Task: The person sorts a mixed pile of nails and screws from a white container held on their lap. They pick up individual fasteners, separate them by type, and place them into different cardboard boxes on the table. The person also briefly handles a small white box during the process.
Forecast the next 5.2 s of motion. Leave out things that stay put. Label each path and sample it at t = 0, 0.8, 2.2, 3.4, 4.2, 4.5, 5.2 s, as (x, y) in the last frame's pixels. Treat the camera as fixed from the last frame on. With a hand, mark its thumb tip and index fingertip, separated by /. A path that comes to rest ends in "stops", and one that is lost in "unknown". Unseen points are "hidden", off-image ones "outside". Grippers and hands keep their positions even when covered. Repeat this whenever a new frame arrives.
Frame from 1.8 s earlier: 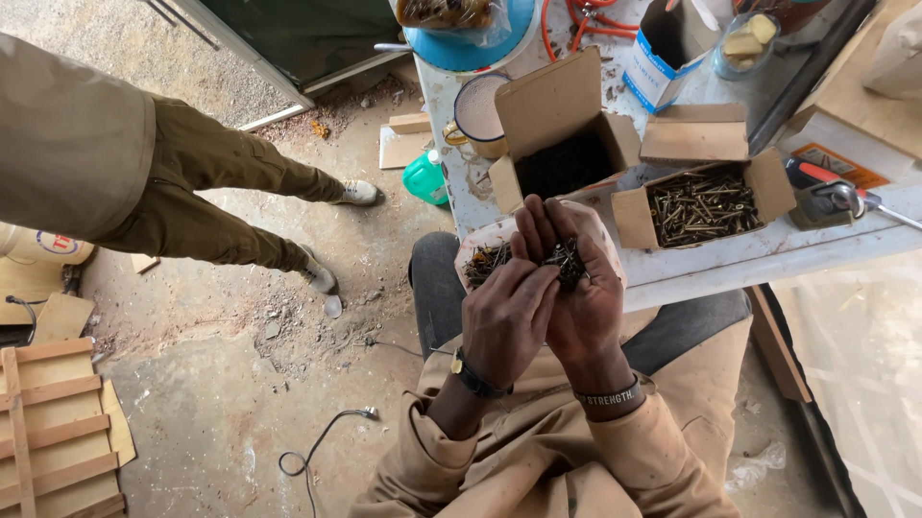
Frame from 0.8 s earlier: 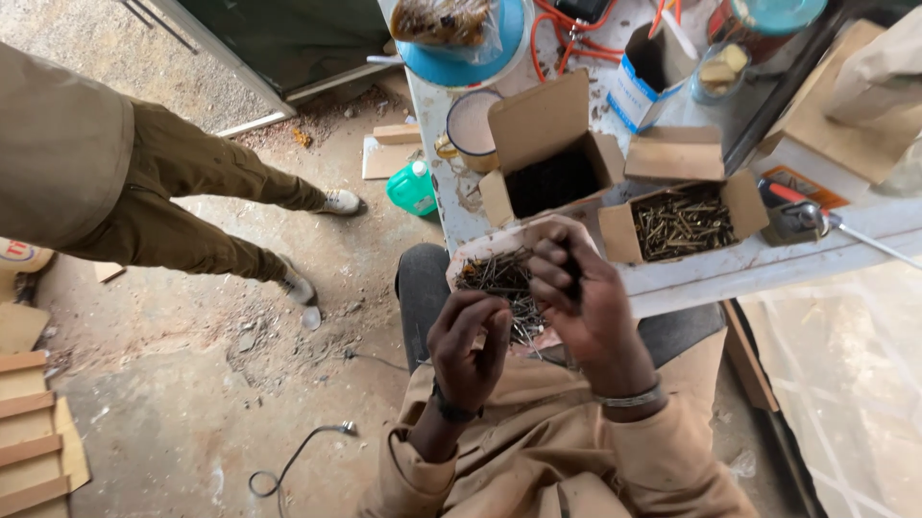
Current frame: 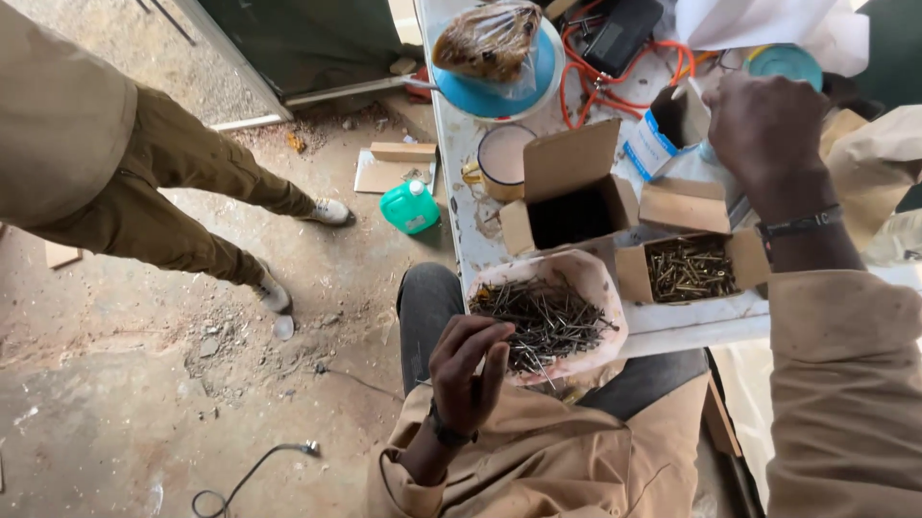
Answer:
small blue and white box: (664, 134) (628, 187) (569, 359) (552, 388) (474, 328) (476, 335) (488, 344)
left hand: (504, 344)/(510, 328) (590, 362)/(527, 265) (586, 391)/(560, 323) (576, 417)/(566, 321) (512, 354)/(478, 282) (505, 352)/(477, 283) (500, 350)/(477, 288)
right hand: (709, 95)/(734, 105) (734, 176)/(708, 180) (680, 282)/(634, 329) (668, 327)/(558, 348) (543, 317)/(537, 312) (568, 306)/(569, 311) (560, 299)/(539, 293)

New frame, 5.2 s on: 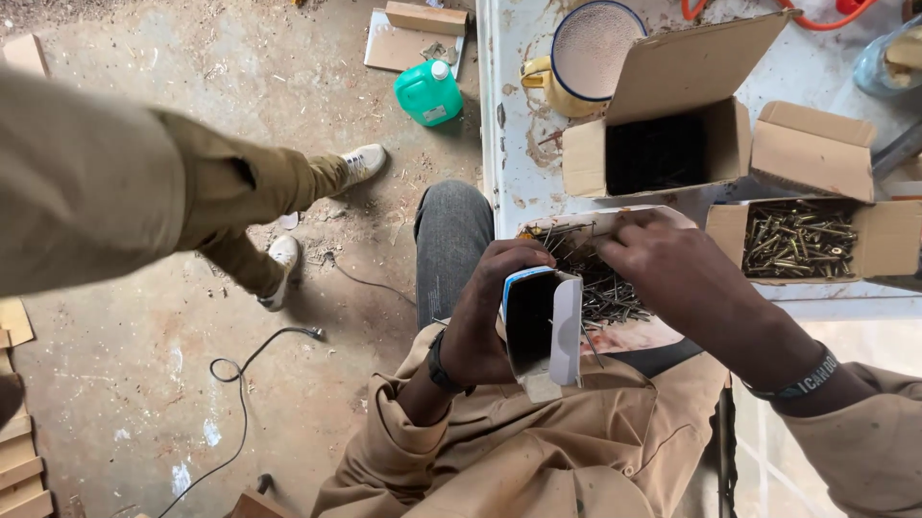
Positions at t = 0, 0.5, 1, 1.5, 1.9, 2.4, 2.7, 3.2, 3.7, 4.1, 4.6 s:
small blue and white box: (540, 325) (535, 325) (534, 326) (540, 325) (534, 320) (528, 319) (526, 319) (533, 320) (522, 325) (525, 331) (546, 334)
left hand: (563, 350)/(543, 264) (563, 344)/(536, 259) (561, 351)/(537, 260) (561, 348)/(546, 264) (575, 362)/(541, 258) (571, 349)/(533, 257) (566, 351)/(530, 255) (560, 352)/(534, 260) (566, 346)/(525, 259) (581, 355)/(530, 264) (603, 359)/(539, 273)
right hand: (627, 264)/(600, 251) (643, 246)/(616, 232) (618, 246)/(601, 250) (805, 240)/(802, 238) (651, 281)/(609, 254) (603, 252)/(592, 245) (649, 259)/(623, 258) (654, 289)/(623, 280) (640, 250)/(622, 243) (608, 264)/(596, 235) (580, 299)/(547, 255)

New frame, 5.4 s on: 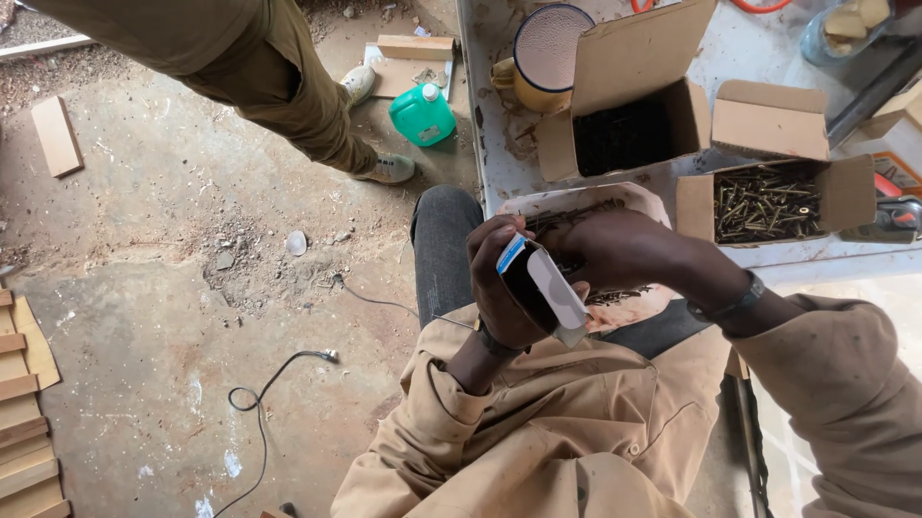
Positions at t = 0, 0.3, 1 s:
right hand: (562, 276)/(567, 271) (568, 286)/(562, 273) (567, 243)/(566, 232)

